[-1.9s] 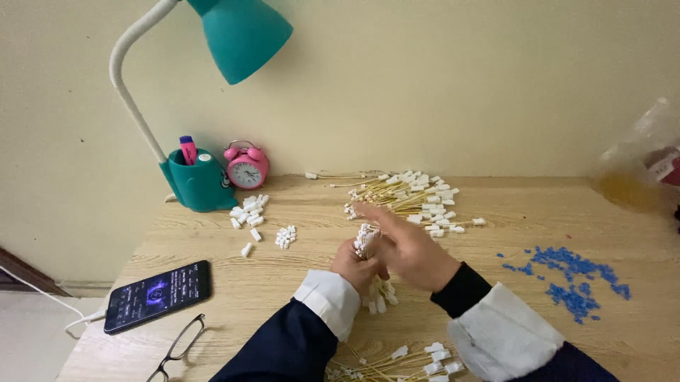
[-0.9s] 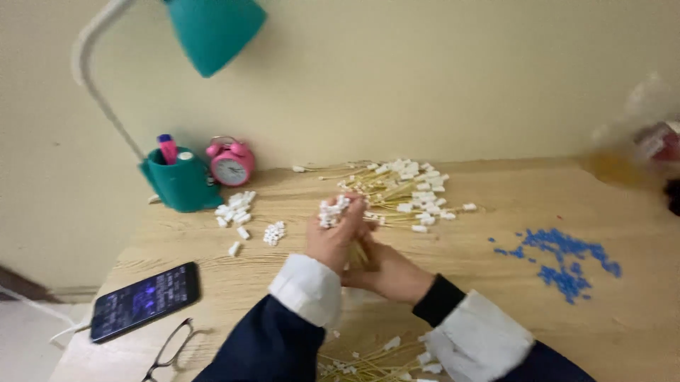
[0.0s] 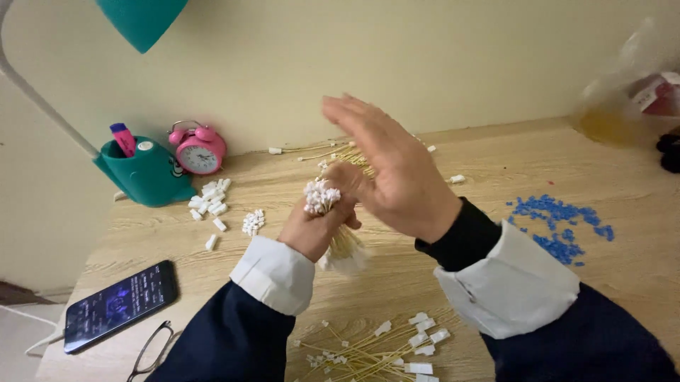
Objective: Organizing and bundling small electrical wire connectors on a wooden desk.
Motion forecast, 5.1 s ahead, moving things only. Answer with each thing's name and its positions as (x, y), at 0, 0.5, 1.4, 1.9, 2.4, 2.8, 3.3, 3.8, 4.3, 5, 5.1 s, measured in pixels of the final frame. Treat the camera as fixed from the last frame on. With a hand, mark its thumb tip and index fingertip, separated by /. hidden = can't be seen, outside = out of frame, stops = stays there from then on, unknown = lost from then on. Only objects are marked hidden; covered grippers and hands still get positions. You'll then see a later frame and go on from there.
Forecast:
large bundle of yellow wires with white connectors: (331, 223) (306, 233) (319, 251) (323, 254) (321, 248) (321, 247) (333, 252) (329, 249) (323, 247) (322, 245) (332, 247)
small bunch of yellow connector wires: (378, 204) (378, 204) (378, 203) (378, 204) (375, 179) (381, 209) (388, 213) (375, 209) (373, 213) (364, 215) (360, 218)
left hand: (351, 197)/(350, 218) (337, 203)/(338, 202) (288, 214)/(299, 201) (300, 214)/(311, 202) (301, 211)/(313, 201) (303, 211)/(319, 207) (318, 213)/(334, 212) (314, 205)/(331, 198) (320, 197)/(335, 205) (324, 206)/(332, 198) (355, 215)/(347, 199)
right hand: (330, 176)/(321, 119) (374, 153)/(360, 130) (409, 194)/(394, 192) (369, 215)/(380, 208) (378, 189)/(380, 190) (374, 221)/(388, 220) (356, 222)/(363, 225) (360, 177)/(356, 197) (356, 224)/(362, 231) (354, 187)/(350, 190) (349, 194)/(343, 198)

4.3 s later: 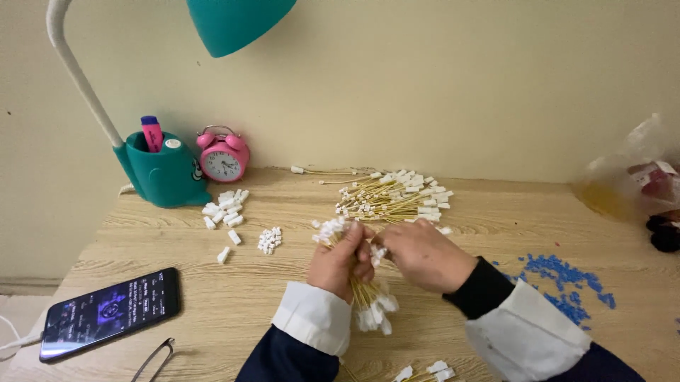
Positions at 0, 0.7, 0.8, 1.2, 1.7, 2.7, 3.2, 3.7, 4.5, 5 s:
large bundle of yellow wires with white connectors: (354, 273) (351, 271) (361, 273) (362, 270) (337, 269) (341, 267) (335, 265) (338, 265) (348, 266) (344, 266)
small bunch of yellow connector wires: (402, 245) (400, 246) (393, 248) (369, 252) hidden hidden hidden hidden hidden hidden
small bunch of yellow connector wires: hidden hidden hidden hidden (396, 210) (415, 193) (442, 210) (444, 216) (437, 227) (433, 237)
left hand: (358, 221)/(371, 231) (360, 231)/(367, 224) (390, 245)/(381, 228) (374, 240)/(380, 239) (312, 228)/(326, 225) (328, 228)/(337, 223) (321, 221)/(336, 221) (330, 223)/(345, 226) (345, 225)/(359, 230) (336, 224)/(349, 232)
right hand: (386, 254)/(388, 261) (393, 217)/(387, 220) (384, 223)/(377, 226) (365, 239)/(359, 206) (393, 224)/(392, 208) (402, 185)/(405, 193) (426, 222)/(420, 223) (424, 213)/(421, 221) (416, 223)/(406, 222) (411, 235)/(404, 235)

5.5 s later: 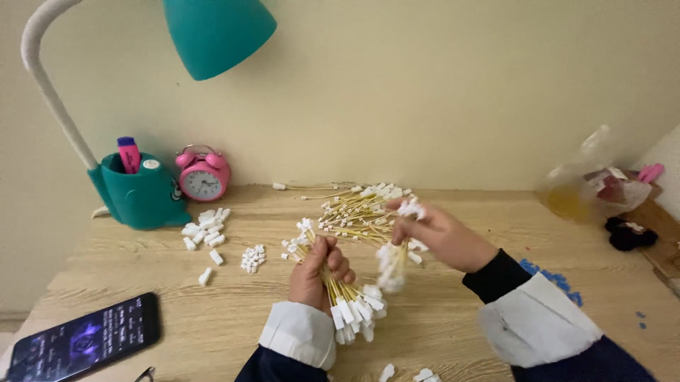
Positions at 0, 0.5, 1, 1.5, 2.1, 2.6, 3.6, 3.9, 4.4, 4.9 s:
large bundle of yellow wires with white connectors: (329, 279) (361, 270) (362, 281) (327, 278) (328, 282) (326, 280) (339, 279) (338, 278) (349, 276) (332, 277)
small bunch of yellow connector wires: (402, 242) (375, 238) hidden hidden hidden hidden hidden hidden hidden hidden
small bunch of yellow connector wires: hidden hidden hidden (372, 235) (378, 235) (389, 213) (403, 240) (401, 236) (347, 246) hidden
left hand: (320, 238)/(334, 243) (386, 261)/(381, 245) (372, 253)/(378, 248) (313, 235)/(332, 237) (330, 245)/(331, 237) (327, 245)/(327, 238) (334, 241)/(345, 243) (335, 242)/(345, 244) (372, 253)/(362, 240) (319, 245)/(327, 241)
right hand: (396, 227)/(381, 217) (365, 232)/(355, 233) (339, 228)/(326, 210) (370, 188)/(363, 184) (376, 243)/(379, 236) (387, 218)/(390, 221) (390, 253)/(397, 255) (383, 251)/(387, 251) (343, 245)/(339, 236) (407, 227)/(402, 215)

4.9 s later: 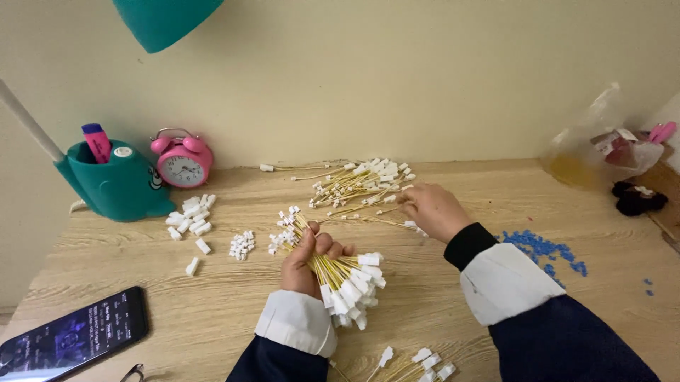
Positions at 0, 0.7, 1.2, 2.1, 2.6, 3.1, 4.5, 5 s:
small bunch of yellow connector wires: (382, 218) (382, 219) (369, 223) (362, 194) (375, 226) (342, 232) hidden hidden
small bunch of yellow connector wires: hidden hidden hidden hidden hidden hidden (355, 187) (387, 164)
left hand: (306, 231)/(314, 227) (304, 234)/(315, 222) (304, 235)/(314, 222) (295, 235)/(304, 223) (316, 237)/(330, 231) (342, 253)/(337, 220) (311, 234)/(320, 233) (312, 233)/(320, 232)
right hand: (400, 206)/(395, 193) (392, 208)/(396, 208) (371, 228)/(380, 230) (353, 204)/(364, 205) (356, 238)/(367, 236) (317, 227)/(320, 222) (359, 197)/(355, 188) (379, 156)/(378, 162)

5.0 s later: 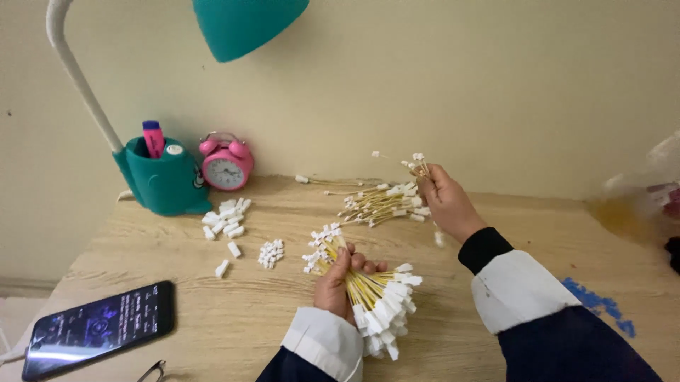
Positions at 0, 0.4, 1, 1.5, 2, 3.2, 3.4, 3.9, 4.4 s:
large bundle of yellow wires with white connectors: (356, 280) (353, 279) (358, 289) (353, 309) (349, 304) (363, 301) (362, 301) (367, 293) (373, 303)
small bunch of yellow connector wires: (427, 189) (461, 235) (442, 236) (399, 270) (399, 269) (430, 258) (427, 256) (414, 251) (378, 258)
left hand: (344, 249)/(352, 249) (340, 247)/(348, 247) (349, 254)/(362, 253) (347, 280)/(353, 284) (344, 271)/(352, 276) (360, 264)/(372, 272) (361, 265)/(372, 273) (365, 258)/(377, 261) (386, 263)/(371, 267)
right hand: (420, 180)/(417, 185) (447, 224)/(435, 234) (441, 242)/(442, 252) (377, 290)/(379, 270) (383, 280)/(396, 276) (413, 264)/(419, 274) (418, 259)/(418, 273) (392, 240)/(400, 253) (357, 255)/(366, 234)

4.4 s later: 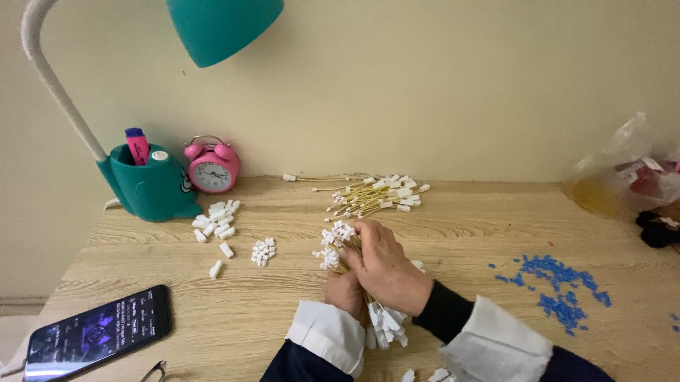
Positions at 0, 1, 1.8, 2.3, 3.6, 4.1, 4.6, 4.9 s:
large bundle of yellow wires with white connectors: (361, 286) (349, 274) (349, 275) (355, 279) (351, 283) (354, 280) stops
small bunch of yellow connector wires: hidden (374, 197) (404, 160) (437, 222) (407, 236) (402, 216) (367, 241) hidden
left hand: (371, 247)/(358, 254) (331, 243)/(339, 243) (334, 243)/(341, 242) (340, 244)/(349, 243) (342, 247)/(352, 248) (346, 245)/(356, 246) (370, 251)/(339, 255) (355, 251)/(358, 251)
right hand: (343, 242)/(351, 223) (373, 214)/(372, 199) (398, 161)/(392, 169) (422, 232)/(428, 236) (405, 244)/(394, 250) (389, 223)/(402, 237) (351, 234)/(356, 213) (411, 218)/(403, 203)

